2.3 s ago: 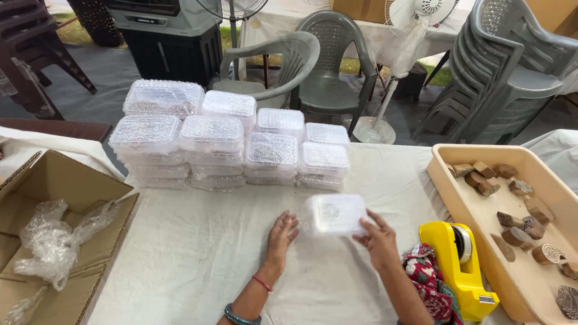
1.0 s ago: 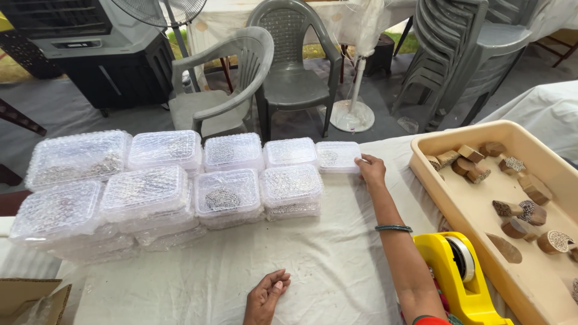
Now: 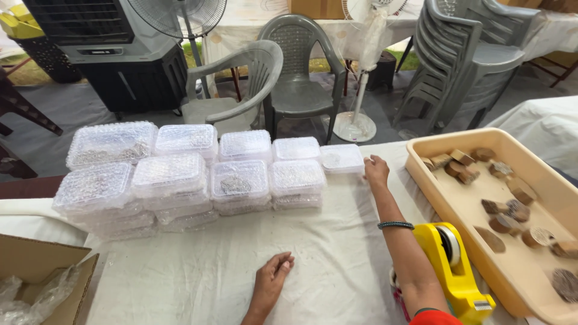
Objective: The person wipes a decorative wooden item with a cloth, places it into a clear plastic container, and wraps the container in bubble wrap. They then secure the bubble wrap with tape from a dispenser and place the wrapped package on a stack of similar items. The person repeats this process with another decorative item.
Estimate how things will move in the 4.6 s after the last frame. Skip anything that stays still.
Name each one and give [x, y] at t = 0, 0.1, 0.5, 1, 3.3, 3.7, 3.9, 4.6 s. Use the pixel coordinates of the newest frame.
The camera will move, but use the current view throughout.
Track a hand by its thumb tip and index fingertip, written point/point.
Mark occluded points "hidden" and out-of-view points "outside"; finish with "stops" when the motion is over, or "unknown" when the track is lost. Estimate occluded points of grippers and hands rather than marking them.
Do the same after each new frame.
carved leaf-shaped wooden block: [440, 161] [440, 161] [440, 161] [440, 161] [447, 183] [383, 236] [323, 312] [287, 272]
red and green patterned cloth: [396, 287] [396, 287] [396, 287] [396, 287] [396, 287] [396, 287] [396, 287] [312, 272]
left hand: [287, 262]/[289, 254] [287, 261]/[289, 253] [285, 264]/[286, 254] [284, 269]/[287, 259] [278, 271]/[280, 265] [300, 259]/[315, 258] [315, 279]/[341, 283] [277, 254]/[292, 251]
right hand: [366, 157]/[371, 155] [369, 158]/[373, 154] [364, 253]/[361, 243] [568, 259]/outside [448, 189]/[447, 174] [400, 236]/[389, 221] [344, 291]/[340, 270] [318, 271]/[310, 250]

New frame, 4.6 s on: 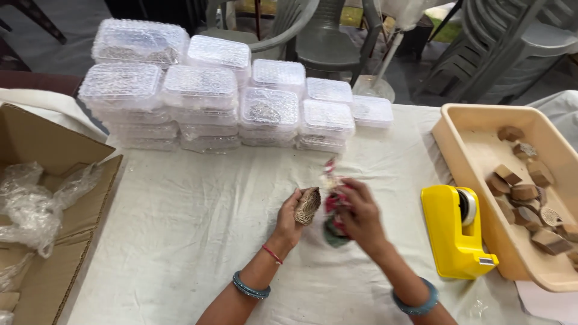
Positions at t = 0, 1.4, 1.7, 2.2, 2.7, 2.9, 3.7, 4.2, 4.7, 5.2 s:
carved leaf-shaped wooden block: [307, 206] [301, 209] [298, 202] [317, 207] [313, 202] [308, 203] [312, 205] [309, 206] [301, 199] [322, 200]
red and green patterned cloth: [335, 208] [312, 213] [313, 225] [334, 207] [329, 204] [321, 204] [324, 208] [339, 208] [317, 224] [340, 209]
left hand: [297, 190]/[313, 190] [294, 194]/[302, 197] [287, 187]/[302, 189] [329, 214]/[312, 182] [316, 208]/[314, 193] [311, 209]/[312, 194] [316, 211]/[312, 199] [310, 198]/[307, 191] [290, 190]/[293, 182] [312, 200]/[318, 204]
right hand: [342, 207]/[339, 187] [307, 215]/[313, 199] [311, 219]/[312, 206] [332, 200]/[329, 190] [332, 207]/[330, 190] [323, 218]/[317, 199] [332, 215]/[325, 196] [339, 202]/[335, 185] [304, 223]/[314, 205] [340, 197]/[343, 183]

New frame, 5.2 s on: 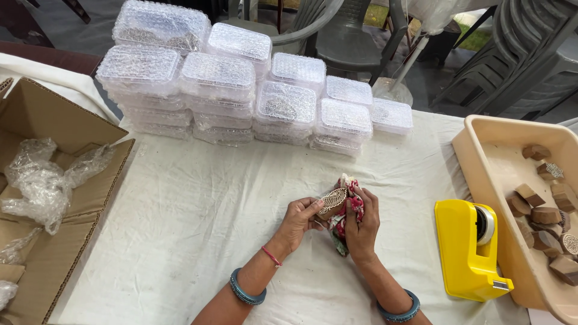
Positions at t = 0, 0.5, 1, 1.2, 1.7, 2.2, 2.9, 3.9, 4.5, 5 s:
carved leaf-shaped wooden block: [331, 202] [328, 198] [330, 199] [328, 193] [327, 195] [338, 208] [333, 208] [317, 198] [324, 193] [321, 198]
red and green patterned cloth: [348, 213] [355, 202] [393, 197] [344, 212] [337, 217] [352, 210] [351, 210] [355, 209] [347, 219] [354, 216]
left hand: [320, 201]/[326, 205] [313, 198]/[321, 200] [320, 201]/[331, 205] [319, 201]/[329, 201] [321, 203]/[327, 192] [332, 212]/[339, 196] [325, 209]/[327, 192] [305, 192]/[319, 188] [323, 202]/[317, 181] [323, 207]/[316, 180]
right hand: [349, 201]/[354, 187] [361, 202]/[362, 184] [408, 188]/[413, 180] [341, 206]/[351, 187] [338, 219]/[339, 201] [358, 200]/[355, 193] [339, 209]/[341, 192] [352, 213]/[352, 198] [332, 212]/[340, 209] [343, 210]/[351, 200]

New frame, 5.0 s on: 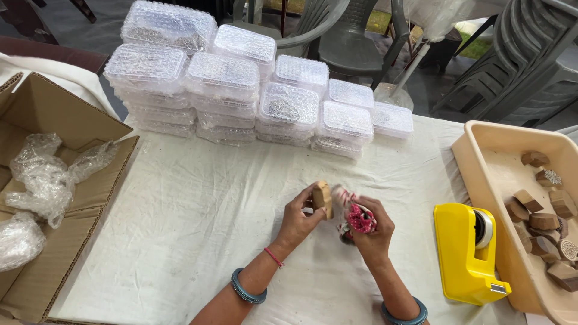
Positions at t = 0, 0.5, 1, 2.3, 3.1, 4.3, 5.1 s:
carved leaf-shaped wooden block: [322, 200] [313, 192] [317, 206] [327, 212] [343, 209] stops
red and green patterned cloth: [355, 218] [334, 221] [329, 215] [417, 215] [400, 212] hidden hidden
left hand: [324, 209]/[318, 181] [316, 205]/[311, 181] [312, 195]/[323, 187] [337, 219]/[323, 196] [343, 229]/[332, 203] [301, 286]/[304, 268] [70, 189]/[64, 186]
right hand: [344, 212]/[352, 202] [337, 232]/[328, 217] [325, 224]/[328, 199] [422, 201]/[427, 196] [393, 215]/[394, 195] [340, 244]/[333, 230] [298, 255]/[291, 243]

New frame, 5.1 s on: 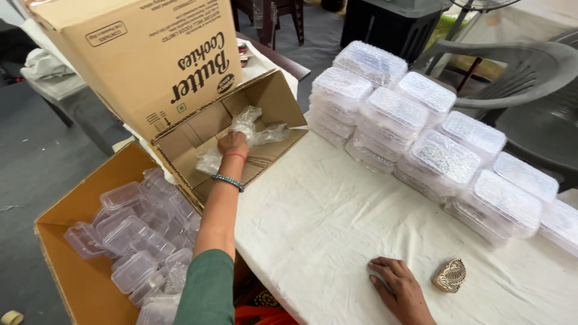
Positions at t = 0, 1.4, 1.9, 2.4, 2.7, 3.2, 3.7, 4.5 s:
carved leaf-shaped wooden block: [449, 275] [449, 275] [449, 275] [449, 275] [449, 275] [451, 267] [477, 265] [477, 265]
red and green patterned cloth: hidden hidden hidden outside outside outside outside [419, 244]
empty clear hinged plastic container: [135, 271] [121, 269] [131, 225] [213, 232] [369, 222] [405, 229] [403, 234] [405, 263]
left hand: [242, 141]/[240, 138] [147, 254]/[143, 261] [122, 233]/[118, 231] [198, 211]/[198, 207] [348, 185]/[349, 180] [392, 195]/[392, 197] [393, 217]/[398, 221] [387, 236]/[399, 249]

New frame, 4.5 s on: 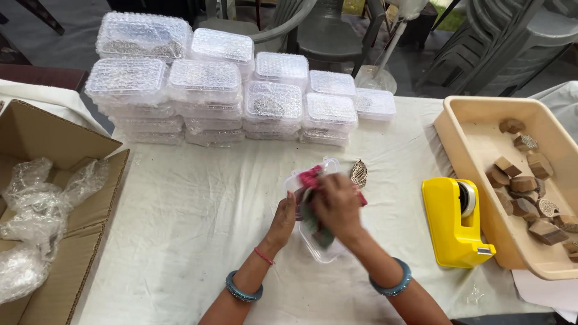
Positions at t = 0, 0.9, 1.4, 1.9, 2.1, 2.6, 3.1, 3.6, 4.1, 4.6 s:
red and green patterned cloth: [316, 200] [325, 210] [314, 221] [313, 228] [303, 232] [314, 223] [323, 269] [331, 225] [313, 230] [343, 205]
empty clear hinged plastic container: [314, 212] [305, 204] [298, 196] [296, 197] [298, 196] [300, 201] [285, 195] [296, 207] [299, 215] [300, 193]
left hand: [288, 200]/[303, 202] [285, 188]/[297, 183] [268, 186]/[287, 179] [262, 194]/[286, 191] [257, 192]/[282, 192] [273, 189]/[290, 199] [241, 183]/[263, 190] [265, 182]/[275, 190] [268, 183]/[278, 180] [281, 184]/[289, 175]
right hand: [315, 197]/[316, 180] [329, 213]/[328, 202] [300, 234]/[291, 219] [299, 239]/[301, 228] [297, 233]/[291, 215] [319, 236]/[312, 222] [335, 259]/[329, 251] [330, 212]/[319, 201] [309, 216]/[299, 209] [339, 195]/[342, 186]

